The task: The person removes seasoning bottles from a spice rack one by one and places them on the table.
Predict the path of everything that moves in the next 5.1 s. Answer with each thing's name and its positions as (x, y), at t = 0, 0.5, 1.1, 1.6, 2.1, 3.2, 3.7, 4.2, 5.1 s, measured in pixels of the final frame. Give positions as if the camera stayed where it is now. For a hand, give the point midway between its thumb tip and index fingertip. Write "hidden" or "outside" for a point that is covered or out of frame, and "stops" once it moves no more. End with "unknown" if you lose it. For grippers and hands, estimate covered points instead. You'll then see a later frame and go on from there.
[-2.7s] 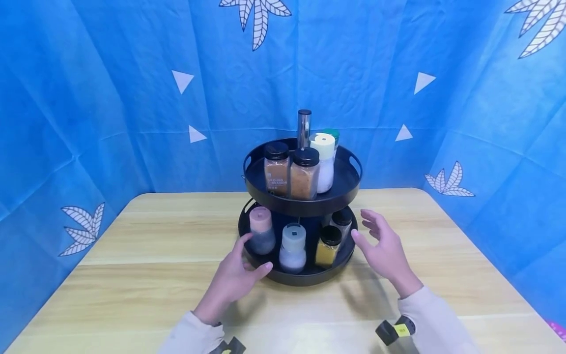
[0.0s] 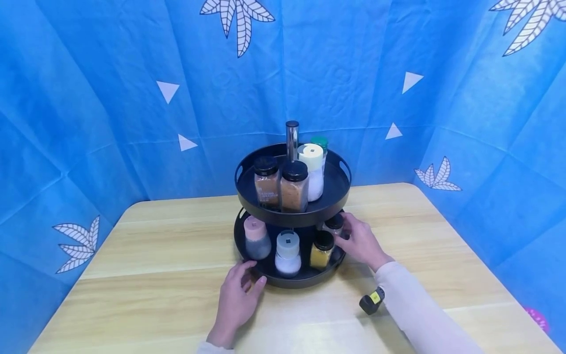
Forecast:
right hand: (331, 227) (331, 227) (332, 227) (333, 227) (333, 225) (336, 222) (336, 220) (338, 217) (340, 215)

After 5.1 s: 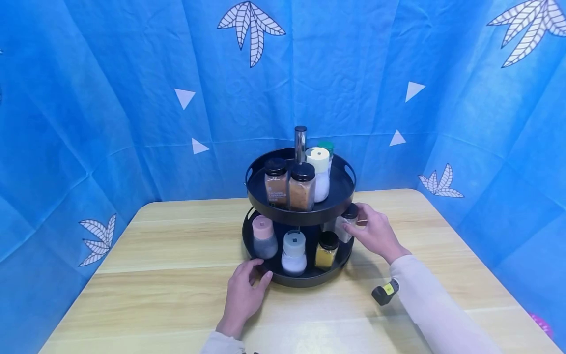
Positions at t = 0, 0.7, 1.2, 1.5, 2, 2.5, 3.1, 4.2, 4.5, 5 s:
black-lidded jar of grey seasoning: (347, 221) (348, 220) (351, 219) (352, 219) (355, 218) (361, 217) (367, 217) (376, 224) (375, 227) (373, 232)
right hand: (344, 216) (345, 213) (348, 214) (350, 213) (355, 213) (361, 212) (368, 211) (377, 217) (376, 221) (374, 226)

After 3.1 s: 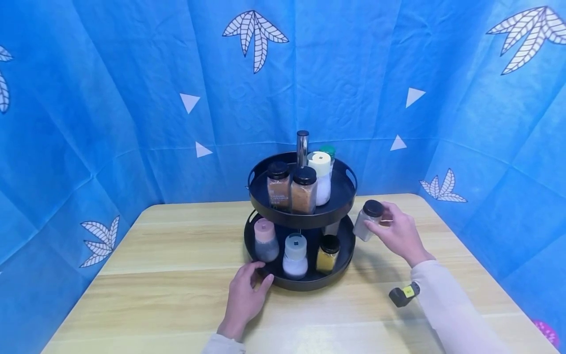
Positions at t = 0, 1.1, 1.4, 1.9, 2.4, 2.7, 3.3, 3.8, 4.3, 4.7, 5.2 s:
black-lidded jar of grey seasoning: (368, 220) (377, 227) (376, 230) (374, 236) stops
right hand: (369, 214) (378, 221) (377, 224) (375, 230) (375, 232) (374, 233) (373, 235) (374, 235) (377, 224) (367, 225) (347, 238)

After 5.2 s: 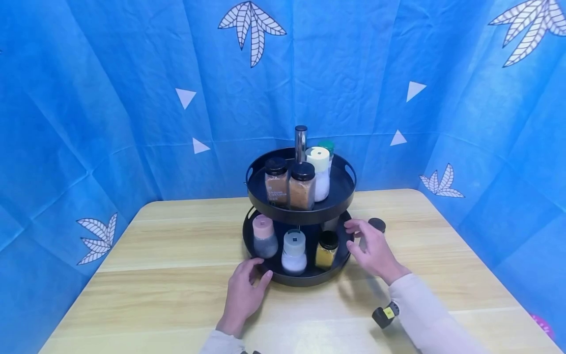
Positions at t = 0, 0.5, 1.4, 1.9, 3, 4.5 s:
right hand: (346, 234) (331, 243) (325, 245) (325, 245) (326, 242) (331, 238)

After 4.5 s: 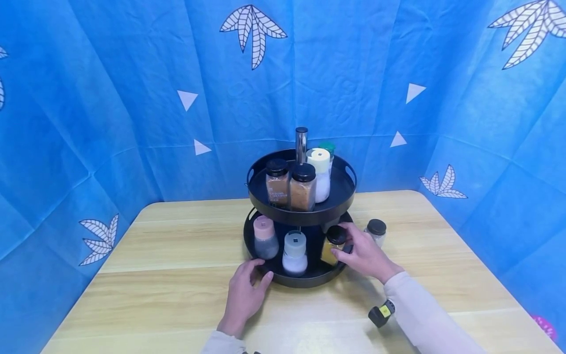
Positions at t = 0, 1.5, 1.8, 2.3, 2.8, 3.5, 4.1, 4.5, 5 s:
black-lidded jar of yellow seasoning: (333, 245) (342, 237) (345, 236) (348, 235) (352, 234) (359, 236) (363, 236) (365, 238) (368, 239)
right hand: (332, 239) (341, 232) (343, 231) (347, 230) (351, 229) (358, 230) (362, 229) (366, 231) (367, 233)

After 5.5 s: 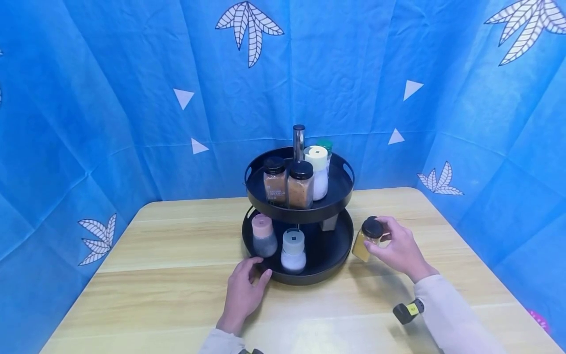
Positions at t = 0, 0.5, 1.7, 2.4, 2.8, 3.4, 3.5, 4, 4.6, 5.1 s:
black-lidded jar of yellow seasoning: (367, 240) (366, 245) (363, 252) stops
left hand: (264, 267) (264, 266) (263, 266) (263, 266) (264, 267) (267, 267) (269, 267) (287, 278) (270, 272) (279, 277)
right hand: (368, 234) (367, 240) (363, 248) (362, 246) (363, 246) (368, 224) (367, 221) (358, 218) (354, 219) (344, 224)

